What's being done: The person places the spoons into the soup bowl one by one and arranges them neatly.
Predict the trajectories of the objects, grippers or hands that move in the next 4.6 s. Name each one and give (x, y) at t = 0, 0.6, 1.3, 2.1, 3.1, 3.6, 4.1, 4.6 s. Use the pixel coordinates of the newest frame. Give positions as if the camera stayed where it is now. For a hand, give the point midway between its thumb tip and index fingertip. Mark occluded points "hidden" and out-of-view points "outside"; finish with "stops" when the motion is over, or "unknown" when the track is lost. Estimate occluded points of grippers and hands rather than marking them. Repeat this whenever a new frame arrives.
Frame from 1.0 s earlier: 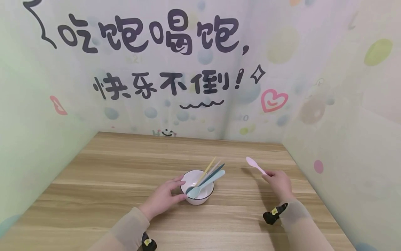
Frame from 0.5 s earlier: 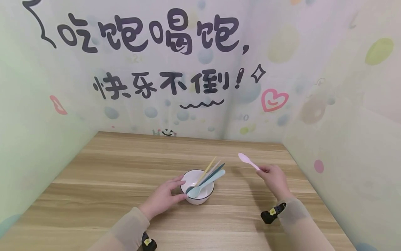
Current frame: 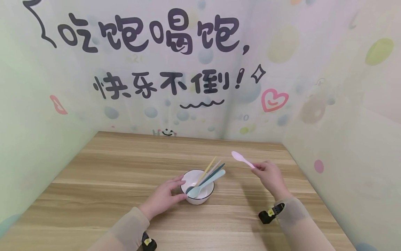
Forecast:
pink plastic spoon: (244, 160) (237, 160) (229, 164) (220, 170) (211, 179) (208, 182) (206, 186) (206, 188)
right hand: (250, 167) (245, 167) (238, 169) (230, 174) (222, 181) (218, 183) (217, 186) (216, 187)

